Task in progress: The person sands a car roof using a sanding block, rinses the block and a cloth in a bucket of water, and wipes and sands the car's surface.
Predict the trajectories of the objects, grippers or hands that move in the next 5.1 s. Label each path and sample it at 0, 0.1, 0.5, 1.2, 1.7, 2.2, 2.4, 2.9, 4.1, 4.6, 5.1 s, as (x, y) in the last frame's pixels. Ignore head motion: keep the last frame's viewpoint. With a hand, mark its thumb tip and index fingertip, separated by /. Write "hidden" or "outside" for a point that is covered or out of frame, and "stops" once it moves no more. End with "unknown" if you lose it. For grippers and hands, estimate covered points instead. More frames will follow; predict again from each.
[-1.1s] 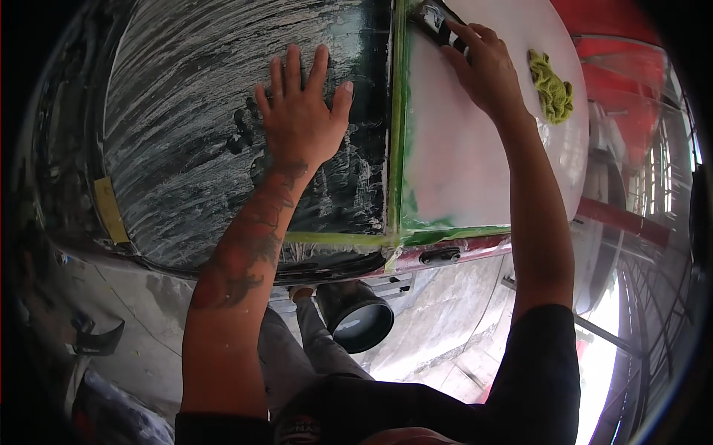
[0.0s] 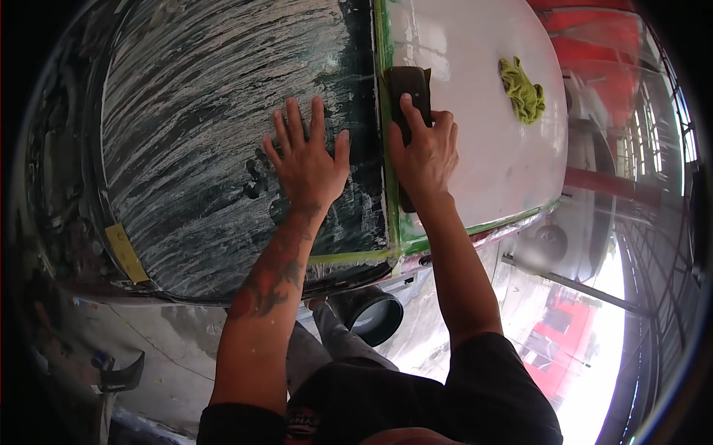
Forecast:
black sanding block: (411, 136) (407, 100) (411, 119) (407, 27) (413, 84) (408, 18) (405, 14) (421, 117) (417, 120) (419, 101) (463, 114)
right hand: (393, 122)/(404, 94) (393, 85)/(403, 58) (394, 101)/(403, 75) (387, 5)/outside (394, 74)/(404, 44) outside outside (404, 106)/(412, 77) (401, 112)/(412, 82) (402, 84)/(414, 58) (455, 94)/(469, 78)

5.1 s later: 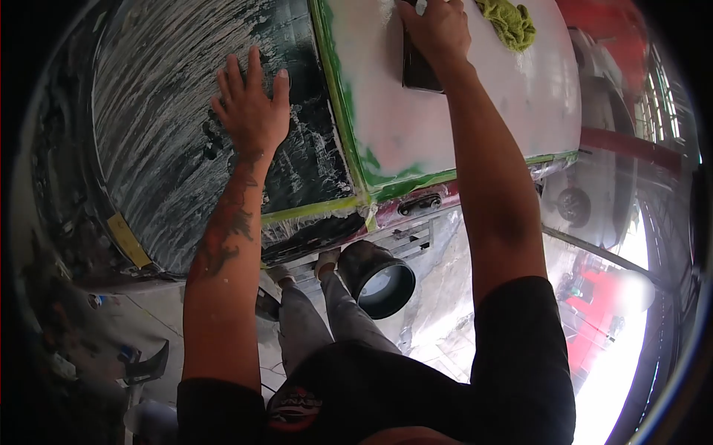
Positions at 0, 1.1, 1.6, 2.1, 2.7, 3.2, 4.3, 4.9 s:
black sanding block: (423, 33) (514, 148) (519, 148) (516, 147) (517, 147) (522, 148) (516, 148) (417, 87)
lime green cloth: (507, 19) (507, 19) (507, 19) (507, 19) (507, 19) (508, 18) (377, 155) (479, 13)
left hand: (284, 75)/(254, 47) outside outside outside (398, 98)/(368, 48) (521, 49)/(538, 25) (366, 191)/(393, 158) (480, 22)/outside
right hand: (405, 12)/outside (533, 138)/(532, 125) (535, 140)/(531, 126) (531, 138)/(530, 125) (531, 136)/(531, 124) (534, 139)/(531, 125) (533, 139)/(530, 127) (392, 65)/(409, 45)

